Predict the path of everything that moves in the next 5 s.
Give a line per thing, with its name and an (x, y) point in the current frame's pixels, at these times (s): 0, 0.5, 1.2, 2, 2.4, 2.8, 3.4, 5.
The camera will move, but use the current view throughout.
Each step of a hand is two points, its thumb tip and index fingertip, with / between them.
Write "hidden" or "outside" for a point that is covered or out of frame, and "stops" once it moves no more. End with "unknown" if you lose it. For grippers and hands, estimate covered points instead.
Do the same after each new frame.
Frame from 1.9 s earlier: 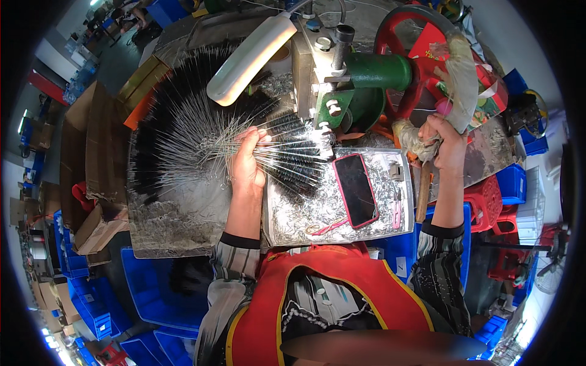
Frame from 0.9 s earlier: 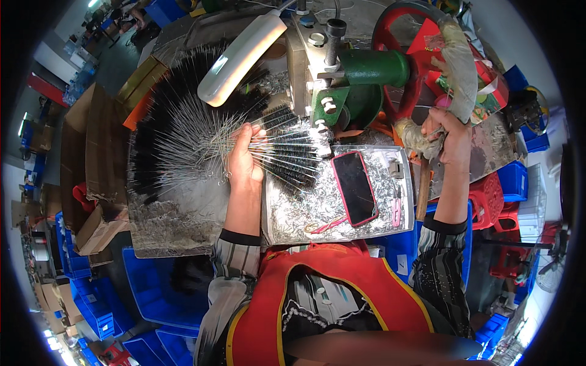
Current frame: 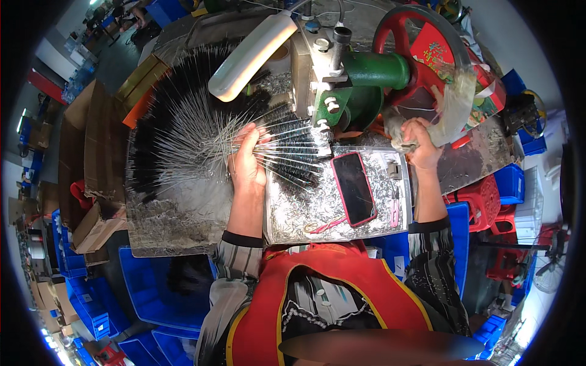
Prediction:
right hand: (418, 123)/(415, 130) (430, 117)/(426, 121) (416, 124)/(413, 132) (435, 111)/(436, 126) (431, 115)/(428, 119) (430, 117)/(428, 127) (432, 115)/(429, 117) (432, 112)/(431, 121)

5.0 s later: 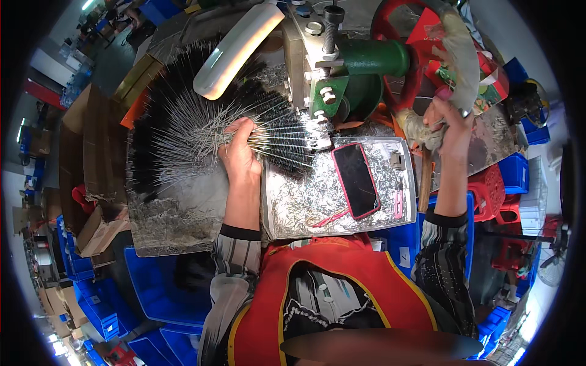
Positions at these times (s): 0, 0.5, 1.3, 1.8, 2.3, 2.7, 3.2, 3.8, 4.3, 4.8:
left hand: (249, 122)/(245, 119) (262, 132)/(254, 118) (260, 132)/(248, 119) (258, 129)/(244, 119) (259, 128)/(245, 118) (261, 129)/(252, 117) (252, 132)/(245, 121) (255, 128)/(246, 118) stops
right hand: (435, 100)/(433, 109) (419, 111)/(414, 117) (437, 100)/(436, 108) (429, 107)/(426, 111) (437, 100)/(434, 106) (427, 109)/(425, 115) (433, 103)/(430, 106) (439, 98)/(443, 115) (434, 104)/(432, 111) (435, 101)/(438, 116)

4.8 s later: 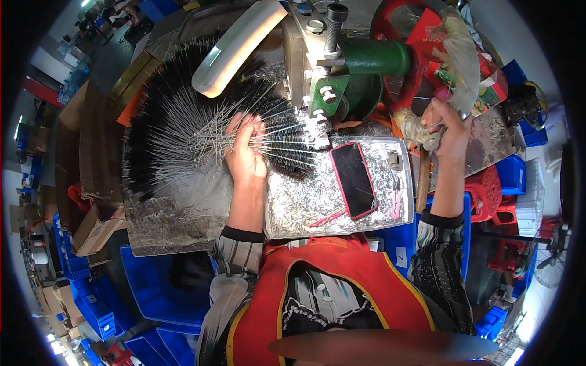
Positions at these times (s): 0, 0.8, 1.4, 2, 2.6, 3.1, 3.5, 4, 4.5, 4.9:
left hand: (250, 124)/(242, 115) (251, 125)/(246, 117) (253, 120)/(246, 112) (249, 121)/(241, 115) (251, 116)/(246, 112) (253, 127)/(252, 121) stops
right hand: (435, 102)/(437, 117) (429, 105)/(427, 111) (425, 109)/(423, 118) (434, 104)/(429, 106) (423, 111)/(421, 121) (421, 111)/(418, 119) (428, 109)/(426, 114) (435, 103)/(432, 108) (431, 104)/(429, 113) (434, 99)/(436, 117)

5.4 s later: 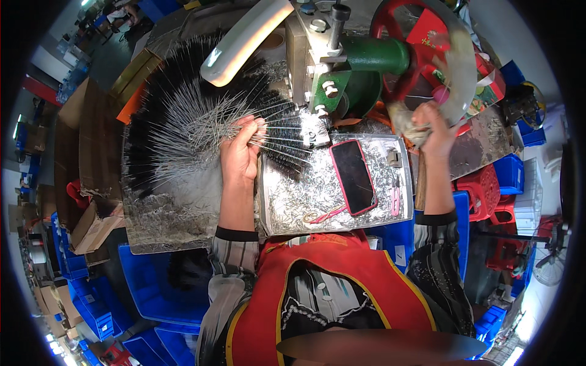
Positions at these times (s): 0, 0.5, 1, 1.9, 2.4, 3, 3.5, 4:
right hand: (423, 103)/(422, 111) (436, 93)/(440, 111) (425, 106)/(423, 114) (437, 92)/(437, 102) (425, 105)/(422, 110) (430, 101)/(427, 105) (413, 107)/(411, 114) (432, 98)/(430, 106)

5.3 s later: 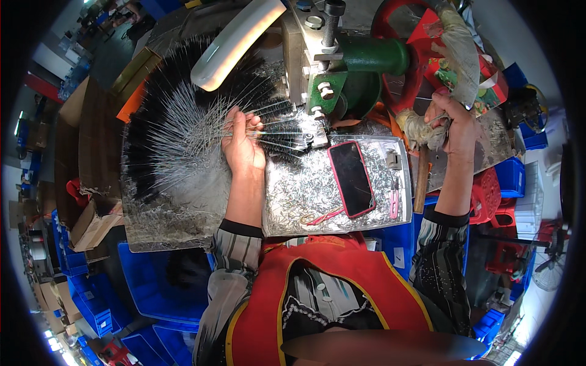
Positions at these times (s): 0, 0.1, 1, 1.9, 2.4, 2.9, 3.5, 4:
left hand: (240, 113)/(239, 108) (240, 112)/(239, 108) (255, 121)/(246, 111) (258, 120)/(248, 109) (255, 120)/(246, 112) (251, 120)/(243, 112) (251, 118)/(243, 111) (255, 121)/(246, 110)
right hand: (438, 96)/(441, 115) (434, 99)/(435, 115) (430, 107)/(427, 113) (426, 109)/(423, 113) (437, 97)/(442, 115) (430, 106)/(426, 112) (432, 104)/(428, 111) (434, 102)/(430, 108)

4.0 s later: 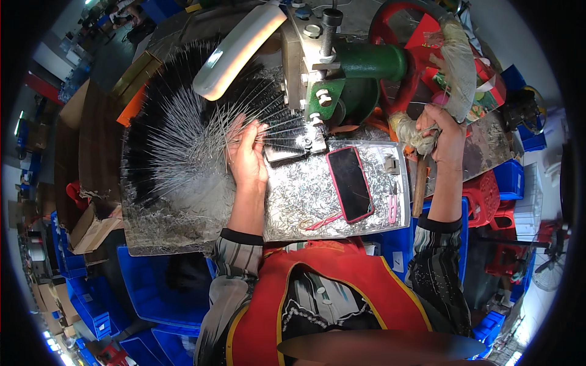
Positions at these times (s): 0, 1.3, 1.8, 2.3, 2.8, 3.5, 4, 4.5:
left hand: (254, 127)/(244, 117) (248, 123)/(241, 115) (243, 126)/(237, 117) (242, 124)/(236, 116) (237, 122)/(231, 116) (248, 120)/(238, 113) (253, 120)/(245, 113) unknown
right hand: (430, 107)/(427, 113) (421, 116)/(418, 122) (430, 108)/(426, 114) (425, 112)/(421, 118) (432, 106)/(429, 115) (417, 117)/(414, 124) (428, 110)/(425, 113) (434, 103)/(436, 117)

